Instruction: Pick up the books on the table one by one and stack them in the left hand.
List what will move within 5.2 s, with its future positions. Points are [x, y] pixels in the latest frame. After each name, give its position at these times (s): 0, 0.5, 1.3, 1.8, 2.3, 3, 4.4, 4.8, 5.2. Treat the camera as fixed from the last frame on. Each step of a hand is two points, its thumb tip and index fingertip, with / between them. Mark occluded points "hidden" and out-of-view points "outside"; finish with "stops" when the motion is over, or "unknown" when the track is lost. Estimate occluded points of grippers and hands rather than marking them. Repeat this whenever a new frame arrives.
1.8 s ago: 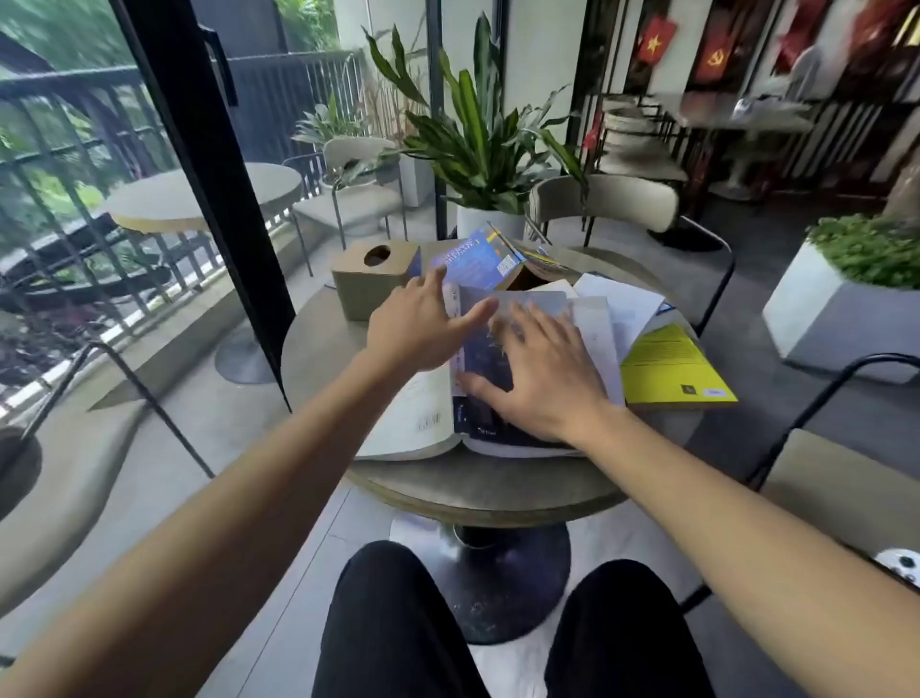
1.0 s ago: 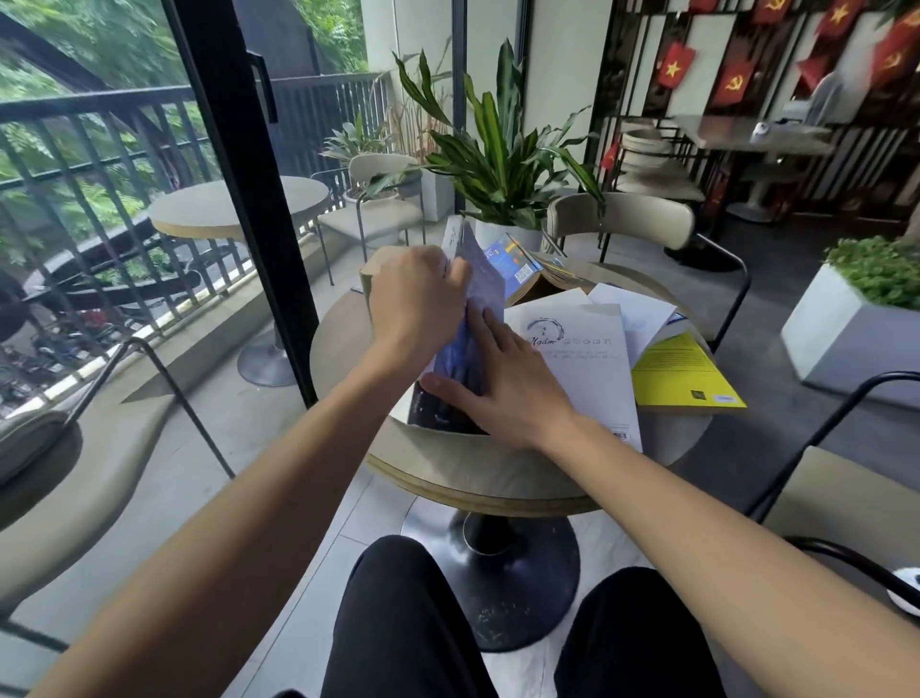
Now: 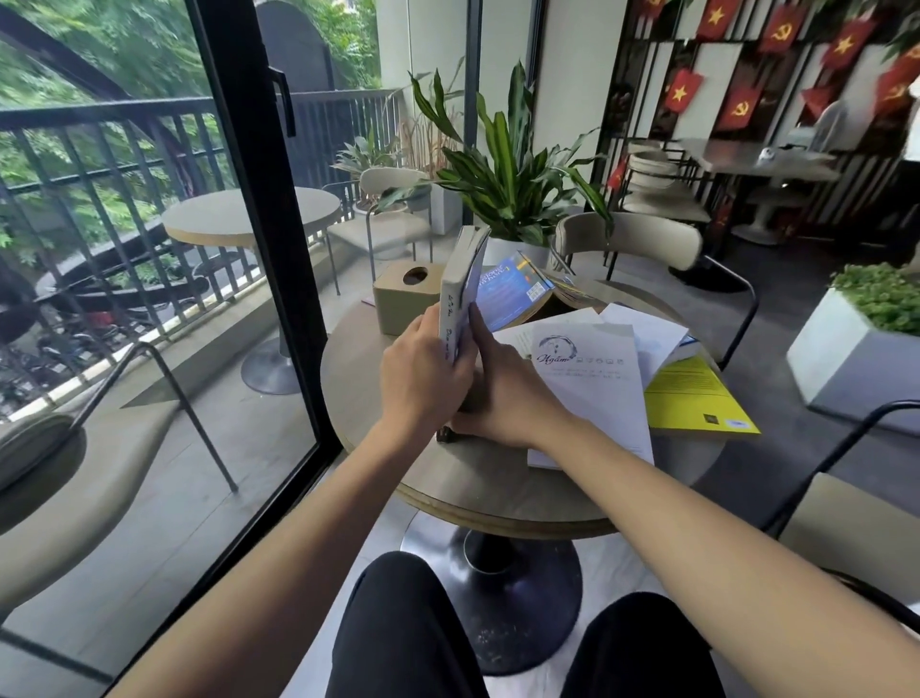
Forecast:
gray paperback with blue and black cover art: [459, 328] [461, 331] [470, 330] [477, 327] [462, 325] [459, 325] [472, 319] stops
white book with round black emblem: [586, 389] [587, 395] [566, 321] [512, 313] [481, 325] [474, 324] [486, 317] stops
white book with pale yellow band: [553, 319] [553, 319] [553, 319] [553, 319] [553, 319] [536, 356] [499, 331] [503, 330] [505, 327]
pale lavender book with blue circle: [647, 335] [647, 335] [647, 335] [647, 335] [647, 335] [647, 335] [647, 335] [647, 335] [606, 360]
left hand: [464, 324]/[447, 333] [462, 323]/[451, 333] [480, 322]/[467, 327] [497, 372]/[463, 294] [501, 378]/[462, 295] [480, 368]/[462, 313] [530, 380]/[476, 298] [514, 377]/[477, 309] [512, 374]/[480, 312]
right hand: [448, 414]/[473, 294] [531, 378]/[585, 314] [595, 301]/[605, 303] [506, 313]/[504, 288] [472, 348]/[475, 303] [549, 355]/[610, 350] [490, 304]/[499, 278] [509, 381]/[520, 287] [592, 363]/[673, 316]

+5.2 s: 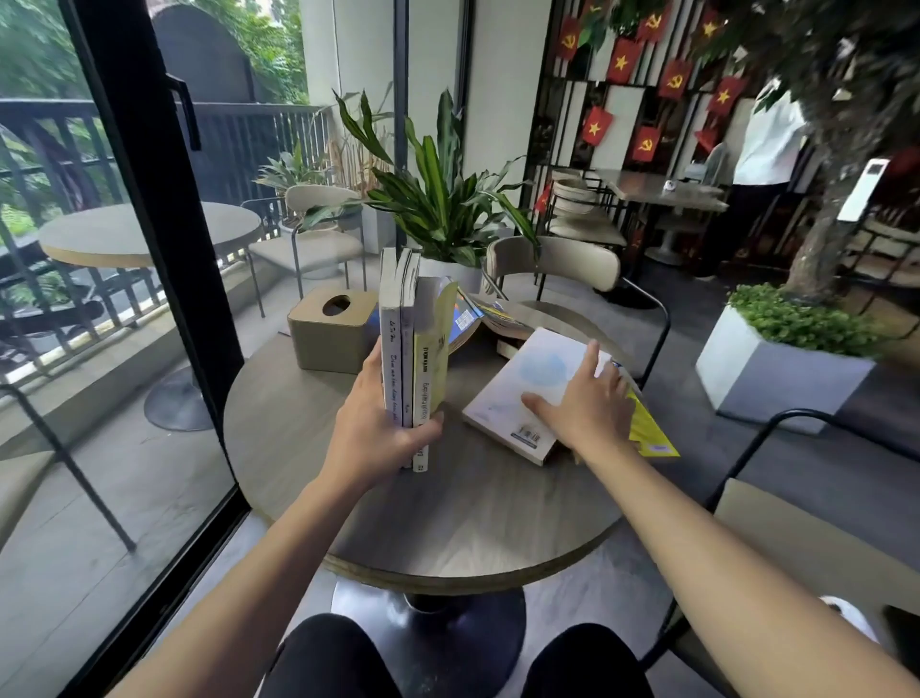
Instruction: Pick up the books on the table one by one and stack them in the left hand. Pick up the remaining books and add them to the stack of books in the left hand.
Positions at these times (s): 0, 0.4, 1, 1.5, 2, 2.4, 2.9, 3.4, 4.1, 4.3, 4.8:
white book with pale yellow band: [428, 367] [430, 366] [428, 371] [428, 372] [429, 369] [425, 366] [418, 363] [411, 362] [410, 364] [412, 366] [421, 364]
pale lavender book with blue circle: [535, 393] [539, 394] [506, 355] [454, 356] [442, 359] [438, 357] [431, 358] [421, 352] [422, 359] [423, 361] [433, 361]
blue paperback: [466, 315] [466, 315] [466, 315] [466, 315] [466, 315] [466, 315] [466, 315] [441, 318] [433, 295] [435, 350] [440, 382]
left hand: [439, 414]/[405, 347] [441, 411]/[410, 351] [449, 412]/[410, 348] [463, 431]/[412, 346] [463, 421]/[418, 347] [452, 402]/[398, 351] [448, 397]/[396, 358] [445, 393]/[392, 356] [444, 396]/[390, 354] stops
right hand: [523, 395]/[597, 345] [536, 394]/[582, 388] [526, 364]/[549, 342] [445, 387]/[460, 347] [436, 392]/[452, 338] [464, 405]/[450, 335] [459, 361]/[489, 309] [443, 340]/[484, 320] [492, 324]/[505, 312] [492, 374]/[513, 366] [444, 450]/[445, 392]

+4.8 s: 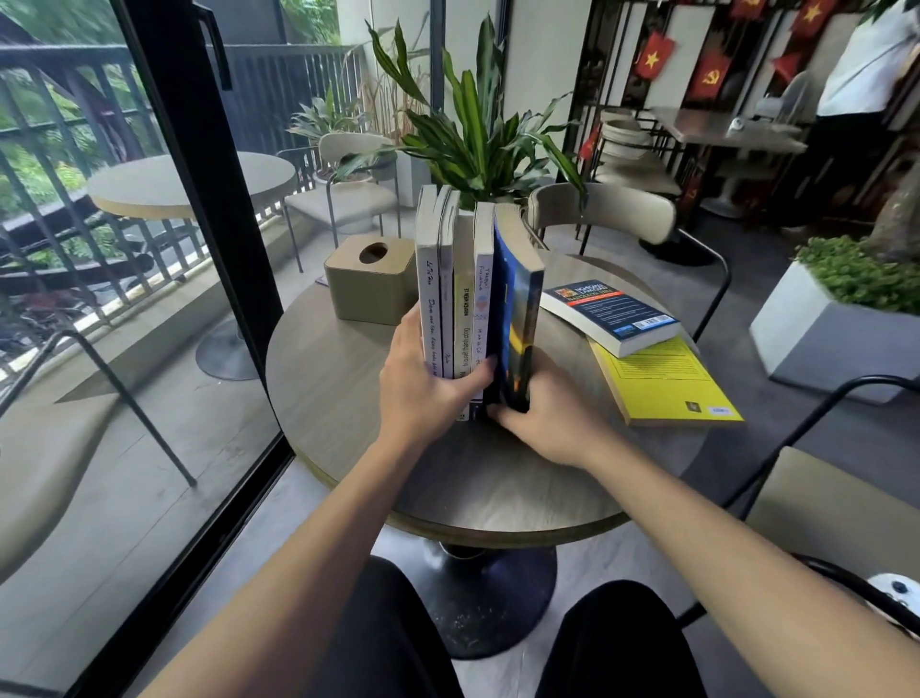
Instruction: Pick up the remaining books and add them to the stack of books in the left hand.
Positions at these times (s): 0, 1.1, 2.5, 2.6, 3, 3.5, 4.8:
gray paperback with blue and black cover art: [430, 299] [458, 287] [457, 285] [456, 286] [457, 286] [461, 285] [463, 280]
white book with round black emblem: [447, 299] [475, 289] [473, 288] [473, 289] [472, 289] [477, 287] [479, 281]
white book with pale yellow band: [464, 312] [490, 300] [488, 302] [489, 301] [489, 301] [492, 300] [495, 292]
pale lavender book with blue circle: [482, 305] [506, 295] [506, 296] [505, 295] [505, 295] [508, 293] [512, 288]
blue paperback: [515, 309] [636, 220] [694, 218] [692, 212] [681, 213] [657, 210] [793, 215]
thick dark book with red stripe: [611, 314] [611, 314] [600, 305] [599, 290] [567, 307] [547, 306] [558, 302]
left hand: [491, 355]/[441, 302] [536, 336]/[473, 276] [534, 336]/[467, 277] [534, 336]/[470, 277] [537, 336]/[471, 276] [536, 352]/[469, 277] [556, 315]/[461, 272]
right hand: [486, 404]/[487, 344] [524, 396]/[529, 295] [609, 297]/[639, 302] [624, 281]/[642, 291] [549, 360]/[559, 332] [513, 373]/[534, 296] [602, 362]/[672, 330]

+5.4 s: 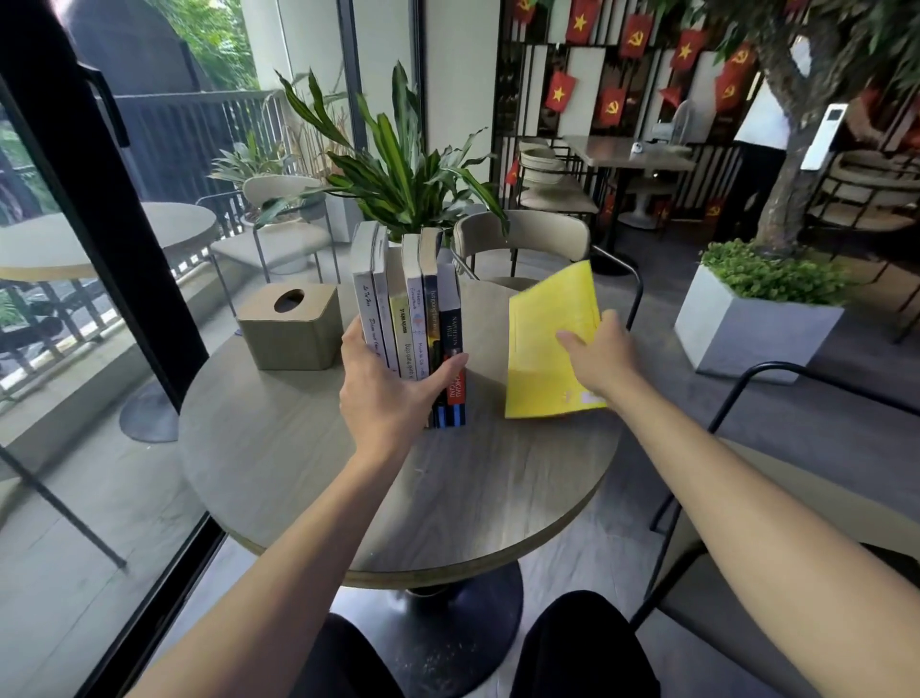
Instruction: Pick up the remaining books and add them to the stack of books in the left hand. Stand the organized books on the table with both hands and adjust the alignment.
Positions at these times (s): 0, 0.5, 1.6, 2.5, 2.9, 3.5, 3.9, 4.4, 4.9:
gray paperback with blue and black cover art: [369, 319] [373, 324] [373, 323] [378, 324] [381, 324] [384, 322] [372, 312] [361, 293] [372, 299]
white book with round black emblem: [387, 321] [389, 325] [389, 324] [393, 324] [396, 324] [399, 322] [385, 312] [374, 293] [386, 299]
white book with pale yellow band: [404, 332] [406, 336] [406, 334] [409, 334] [411, 334] [413, 332] [399, 322] [387, 302] [399, 307]
pale lavender book with blue circle: [418, 327] [422, 329] [421, 328] [425, 327] [428, 327] [429, 326] [415, 315] [402, 296] [414, 301]
blue paperback: [434, 324] [438, 326] [436, 324] [440, 324] [442, 323] [445, 322] [429, 311] [416, 292] [428, 297]
thick dark book with red stripe: [451, 340] [454, 342] [453, 340] [457, 339] [459, 338] [461, 337] [444, 325] [430, 305] [440, 310]
bright yellow book: [555, 343] [474, 325] [457, 320] [451, 313] [456, 312] [458, 308] [434, 290] [421, 264] [430, 270]
tan tissue box: [290, 325] [290, 325] [290, 325] [290, 325] [290, 325] [290, 325] [290, 325] [278, 311] [308, 325]
left hand: [464, 351]/[371, 315] [454, 374]/[388, 312] [440, 402]/[392, 316] [433, 398]/[388, 310] [433, 397]/[386, 309] [439, 397]/[380, 302] [417, 361]/[366, 271] [400, 350]/[373, 278] [415, 349]/[394, 310]
right hand: [561, 328]/[590, 330] [472, 344]/[480, 314] [425, 422]/[443, 333] [426, 415]/[443, 334] [424, 413]/[445, 330] [415, 405]/[446, 328] [404, 392]/[436, 311] [395, 367]/[426, 295] [399, 371]/[423, 307]

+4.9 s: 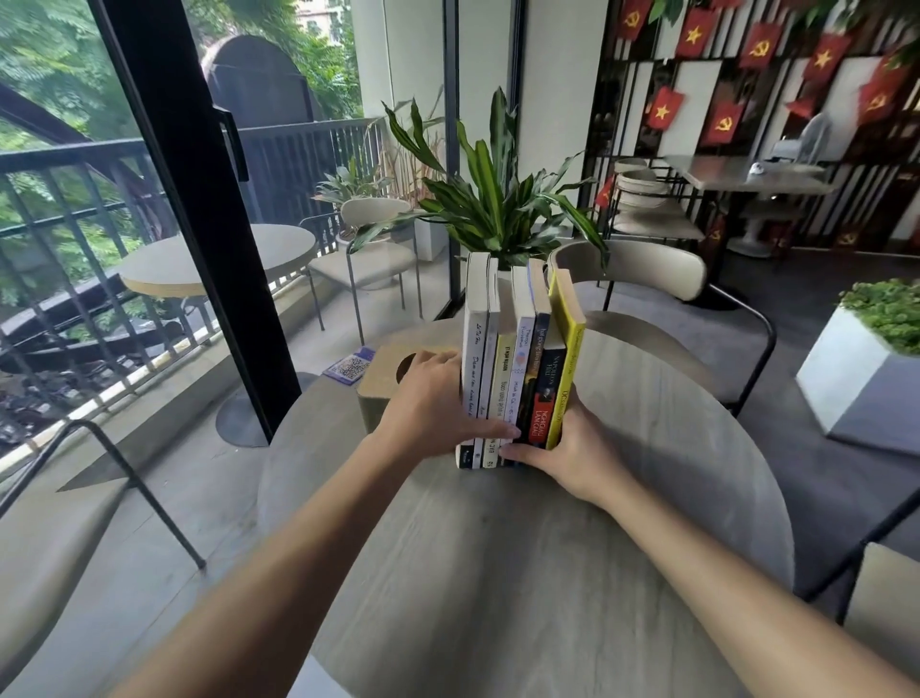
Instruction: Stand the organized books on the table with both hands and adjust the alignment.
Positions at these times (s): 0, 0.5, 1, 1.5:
gray paperback with blue and black cover art: [471, 360] [462, 373] [454, 375] [454, 374]
white book with round black emblem: [487, 361] [478, 373] stops
white book with pale yellow band: [502, 371] [493, 385] stops
pale lavender book with blue circle: [519, 366] [510, 379] stops
blue paperback: [536, 363] [526, 376] stops
tan tissue box: [400, 387] [403, 410] [396, 409] [393, 411]
left hand: [519, 426]/[494, 372] [515, 446]/[480, 381] [508, 449]/[460, 370] [506, 451]/[461, 358]
right hand: [497, 449]/[527, 371] [518, 465]/[531, 385] [515, 464]/[535, 383] [508, 464]/[538, 379]

